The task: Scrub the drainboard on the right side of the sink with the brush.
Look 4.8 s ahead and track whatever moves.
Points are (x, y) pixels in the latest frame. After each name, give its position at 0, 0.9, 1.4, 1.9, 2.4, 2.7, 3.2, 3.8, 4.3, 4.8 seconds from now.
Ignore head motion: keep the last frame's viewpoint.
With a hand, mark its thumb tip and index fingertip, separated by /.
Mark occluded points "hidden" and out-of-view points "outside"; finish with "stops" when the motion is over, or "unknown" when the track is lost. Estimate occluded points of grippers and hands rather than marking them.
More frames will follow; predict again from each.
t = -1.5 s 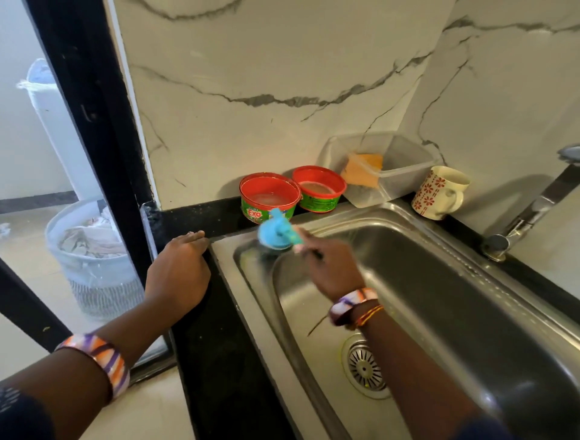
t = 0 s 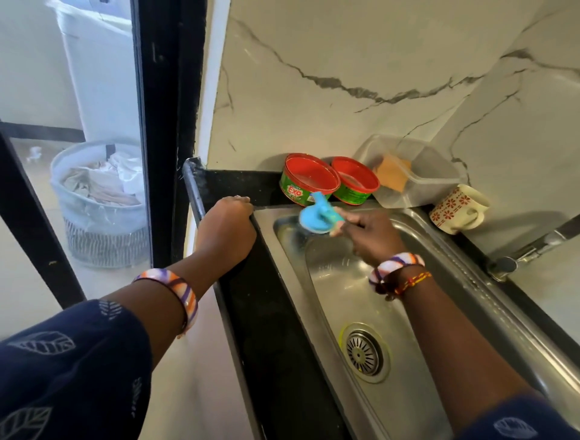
blue dish brush: (322, 217) (324, 213) (319, 215) (293, 218) (321, 221) (306, 237) (295, 221) (351, 293) (383, 216) (337, 225)
larger red and green dish soap tub: (309, 180) (309, 180) (309, 180) (284, 178) (298, 181) stops
left hand: (244, 214)/(251, 198) (242, 211)/(246, 195) (241, 211)/(246, 197) (241, 210)/(246, 196) (238, 213)/(244, 199) (235, 215)/(243, 201) (234, 211)/(246, 202) (265, 229)/(278, 226) (372, 164)/(384, 145) (400, 164)/(404, 165)
right hand: (338, 225)/(329, 222) (349, 222)/(340, 226) (335, 232)/(335, 213) (309, 243)/(304, 218) (337, 236)/(330, 229) (339, 255)/(325, 239) (317, 229)/(309, 212) (382, 299)/(366, 273) (401, 225)/(398, 210) (358, 248)/(357, 228)

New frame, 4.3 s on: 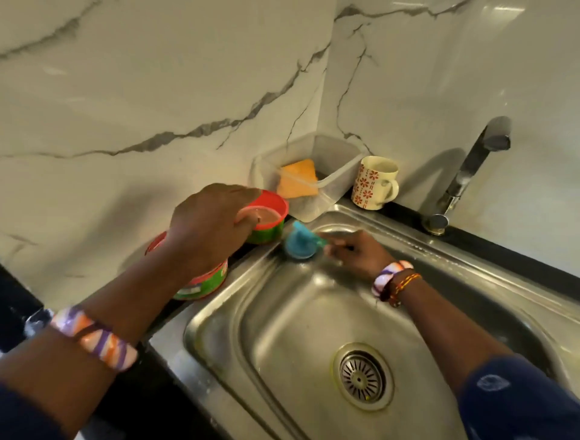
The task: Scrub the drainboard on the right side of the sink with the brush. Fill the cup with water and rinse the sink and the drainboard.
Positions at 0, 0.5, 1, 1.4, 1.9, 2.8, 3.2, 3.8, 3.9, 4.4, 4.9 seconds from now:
blue dish brush: (305, 241) (259, 292) (323, 221) (468, 261) (375, 233) (92, 334) (91, 333) (91, 333) hidden hidden hidden
left hand: (259, 208)/(261, 177) (295, 177)/(300, 174) (305, 148)/(307, 147) (297, 170)/(303, 169) (297, 217)/(305, 204) outside/(133, 422) outside/(162, 414) (415, 285)/(402, 280) (403, 248)/(391, 248) (392, 152)/(392, 157) (377, 154)/(379, 158)
right hand: (327, 242)/(318, 226) (295, 303)/(283, 278) (337, 229)/(328, 224) (498, 272)/(490, 263) (384, 239)/(382, 238) (129, 367)/(91, 328) (188, 380)/(170, 352) (431, 285)/(416, 271) (424, 243)/(411, 229) (389, 176)/(396, 185) (386, 171)/(382, 187)

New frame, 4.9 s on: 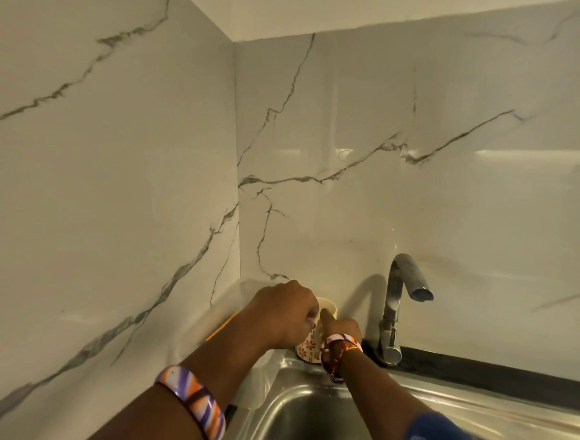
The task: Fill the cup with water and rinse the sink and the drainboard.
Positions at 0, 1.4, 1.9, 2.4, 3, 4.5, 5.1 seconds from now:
cream mug with red flowers: (314, 334) (401, 420) (400, 418) (401, 418) (400, 416) (399, 417) (398, 422)
chrome faucet with lever: (395, 307) (393, 299) stops
left hand: (315, 314)/(317, 314) (374, 345)/(384, 366) (375, 342)/(379, 359) (373, 342)/(380, 359) (373, 343)/(381, 362) (373, 343)/(382, 363) (373, 345)/(379, 366)
right hand: (323, 310)/(325, 326) (418, 400)/(429, 436) (415, 400)/(421, 434) (416, 402)/outside (415, 400)/(421, 435) (414, 401)/(421, 436) (418, 402)/outside

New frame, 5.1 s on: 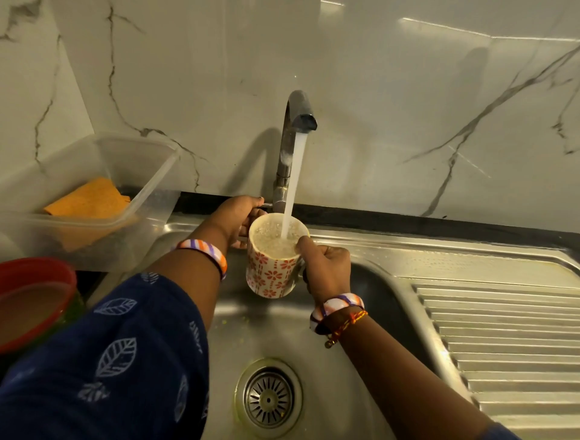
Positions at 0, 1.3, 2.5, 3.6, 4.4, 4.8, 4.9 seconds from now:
cream mug with red flowers: (275, 256) outside outside outside outside outside outside
chrome faucet with lever: (289, 150) (290, 167) stops
left hand: (264, 201)/(268, 218) outside outside (520, 274)/(497, 248) (517, 271)/(478, 247) outside outside
right hand: (296, 239)/(301, 265) outside outside outside outside outside outside

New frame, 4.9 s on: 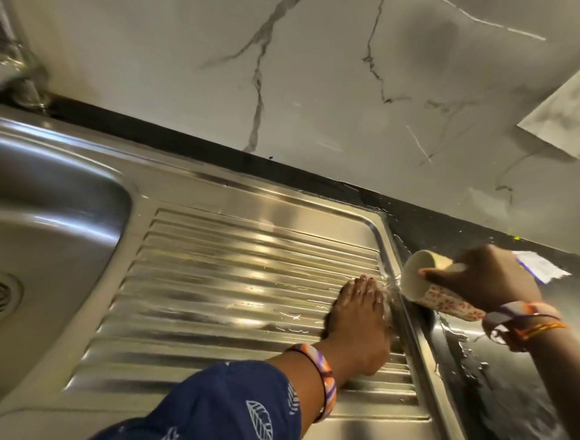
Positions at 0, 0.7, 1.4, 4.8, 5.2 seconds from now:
cream mug with red flowers: (440, 287) (256, 248) (27, 179) outside outside
chrome faucet with lever: (16, 59) (16, 59) (16, 59) outside outside
left hand: (391, 317)/(383, 277) (251, 299)/(251, 246) outside outside outside
right hand: (421, 268)/(448, 273) (226, 237)/(261, 229) outside/(50, 146) outside outside

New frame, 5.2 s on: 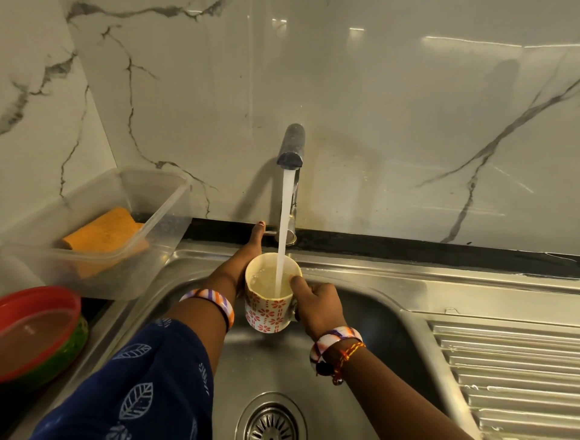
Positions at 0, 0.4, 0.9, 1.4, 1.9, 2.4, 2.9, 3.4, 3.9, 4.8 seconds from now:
cream mug with red flowers: (271, 293) (270, 294) (277, 302) (449, 347) outside outside outside hidden hidden hidden
chrome faucet with lever: (290, 185) (290, 185) (290, 185) (298, 174) (307, 196) stops
right hand: (289, 273)/(282, 296) (288, 275)/(284, 302) (295, 279)/(302, 311) (478, 307)/(504, 369) outside outside outside unknown

